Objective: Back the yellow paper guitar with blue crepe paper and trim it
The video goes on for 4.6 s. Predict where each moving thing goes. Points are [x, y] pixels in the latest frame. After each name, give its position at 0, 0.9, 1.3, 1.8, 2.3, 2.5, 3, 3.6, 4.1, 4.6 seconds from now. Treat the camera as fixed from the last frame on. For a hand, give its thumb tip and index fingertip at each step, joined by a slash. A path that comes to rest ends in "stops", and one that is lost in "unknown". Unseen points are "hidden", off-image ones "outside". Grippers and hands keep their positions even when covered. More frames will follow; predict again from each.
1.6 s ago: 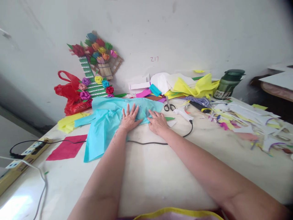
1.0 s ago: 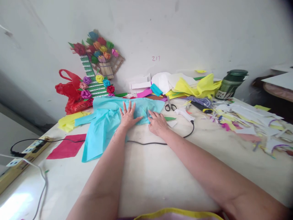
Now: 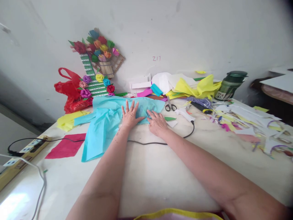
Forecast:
left hand: [144, 117]/[138, 103] [142, 119]/[136, 105] [142, 119]/[131, 106] stops

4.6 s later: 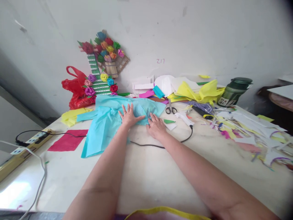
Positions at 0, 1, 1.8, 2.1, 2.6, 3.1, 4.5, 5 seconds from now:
white hot glue gun: [184, 117] [184, 117] [184, 117] [184, 117] [184, 117] [184, 117] [179, 111] [167, 103]
left hand: [144, 117]/[132, 104] [148, 116]/[149, 109] [148, 116]/[149, 110] [148, 116]/[149, 111] [147, 116]/[149, 108] [144, 111]/[142, 117] [148, 119]/[145, 119] [145, 120]/[145, 121]
right hand: [148, 125]/[148, 119] [153, 118]/[153, 112] [152, 119]/[151, 114] [152, 119]/[150, 114] [150, 119]/[150, 119] [149, 121]/[149, 121] [177, 111]/[181, 110] [168, 111]/[166, 110]

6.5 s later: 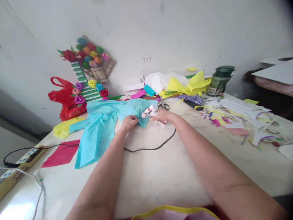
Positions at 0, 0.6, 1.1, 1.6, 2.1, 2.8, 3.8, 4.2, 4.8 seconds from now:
white hot glue gun: [151, 112] [150, 112] [150, 111] [148, 109] [147, 108] [148, 110] [154, 106] stops
left hand: [137, 122]/[138, 123] [137, 122]/[138, 123] [137, 122]/[137, 124] [137, 122]/[137, 123] [137, 122]/[138, 123] [137, 122]/[138, 123] [132, 114]/[133, 113] [138, 117]/[137, 109] [139, 116]/[135, 107]
right hand: [150, 120]/[155, 119] [150, 120]/[156, 120] [148, 118]/[153, 119] [145, 115]/[151, 117] [143, 114]/[148, 116] [146, 117]/[152, 118] [150, 113]/[156, 114] stops

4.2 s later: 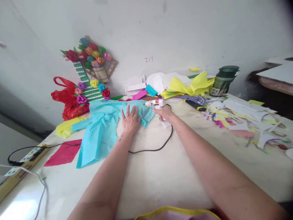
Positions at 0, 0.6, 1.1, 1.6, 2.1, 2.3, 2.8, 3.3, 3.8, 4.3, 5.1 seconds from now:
white hot glue gun: [157, 104] [157, 105] [157, 104] [163, 102] [170, 106] [170, 107] [171, 109] [171, 109] [174, 113] stops
left hand: [140, 117]/[139, 109] [141, 117]/[137, 107] [142, 117]/[131, 105] [142, 114]/[130, 104] [141, 110]/[127, 103] [140, 109]/[125, 103] [134, 107]/[121, 102] [131, 108]/[129, 104] [136, 109]/[131, 104] stops
right hand: [151, 110]/[157, 114] [152, 111]/[156, 113] [152, 111]/[156, 114] [160, 106]/[163, 108] [172, 111]/[175, 107] [173, 113]/[176, 109] [174, 114]/[177, 112] [171, 112]/[176, 108] [144, 123]/[144, 119] [141, 124]/[142, 119] [141, 126]/[139, 120]

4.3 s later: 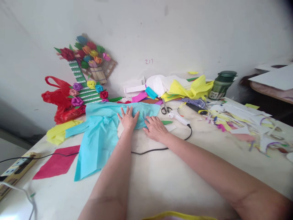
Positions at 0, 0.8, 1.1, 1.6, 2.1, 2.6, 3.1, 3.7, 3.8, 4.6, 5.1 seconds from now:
right hand: [143, 128]/[145, 123] [144, 131]/[141, 124] [143, 131]/[141, 123] [143, 130]/[141, 121] [142, 129]/[139, 119] [141, 122]/[138, 115] [142, 112]/[140, 107] [144, 126]/[142, 121] [144, 126]/[142, 120] [147, 127]/[146, 125] [150, 124]/[147, 123]

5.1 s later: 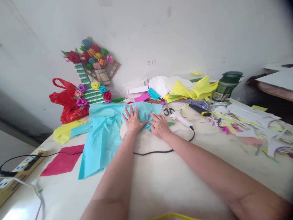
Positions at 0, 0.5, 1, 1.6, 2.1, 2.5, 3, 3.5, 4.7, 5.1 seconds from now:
left hand: [146, 120]/[136, 106] [144, 119]/[132, 106] [146, 121]/[136, 107] [141, 120]/[129, 107] [142, 121]/[130, 107] [142, 122]/[132, 108] [137, 118]/[129, 108] unknown
right hand: [152, 125]/[149, 124] [152, 124]/[149, 122] [152, 125]/[149, 124] [152, 126]/[147, 123] [150, 127]/[146, 125] [150, 128]/[146, 126] [151, 127]/[148, 125] [151, 124]/[149, 118] [137, 118]/[135, 121] [141, 112]/[140, 112]

